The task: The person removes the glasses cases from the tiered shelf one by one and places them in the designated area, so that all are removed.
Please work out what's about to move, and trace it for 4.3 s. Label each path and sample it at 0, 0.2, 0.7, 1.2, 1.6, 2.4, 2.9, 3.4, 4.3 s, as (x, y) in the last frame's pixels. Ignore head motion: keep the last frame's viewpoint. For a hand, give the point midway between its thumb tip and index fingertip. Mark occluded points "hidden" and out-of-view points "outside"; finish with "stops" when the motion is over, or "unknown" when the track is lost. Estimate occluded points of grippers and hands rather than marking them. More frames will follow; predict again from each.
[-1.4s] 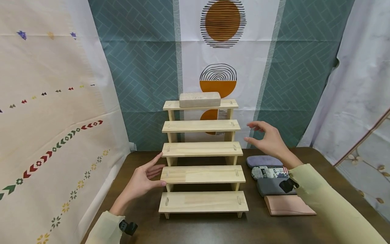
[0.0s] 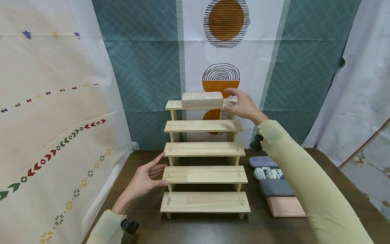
beige rectangular glasses case: (202, 100) (202, 100) (202, 100) (204, 100) (204, 101) (205, 102) (206, 102) (207, 106) (224, 127)
right hand: (221, 100) (218, 99) (214, 97) (216, 98) (213, 99) (212, 101) (213, 101) (215, 106) (233, 127)

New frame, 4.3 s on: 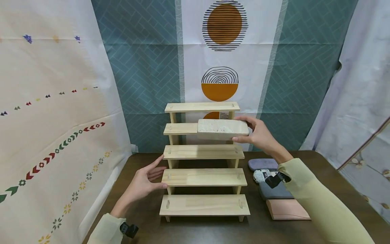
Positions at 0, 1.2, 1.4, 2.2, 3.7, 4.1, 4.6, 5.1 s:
beige rectangular glasses case: (223, 129) (259, 159) (266, 161) (296, 173) (340, 191) (341, 195) (339, 195) hidden
right hand: (232, 129) (268, 159) (275, 164) (306, 175) (350, 191) (352, 194) (347, 194) unknown

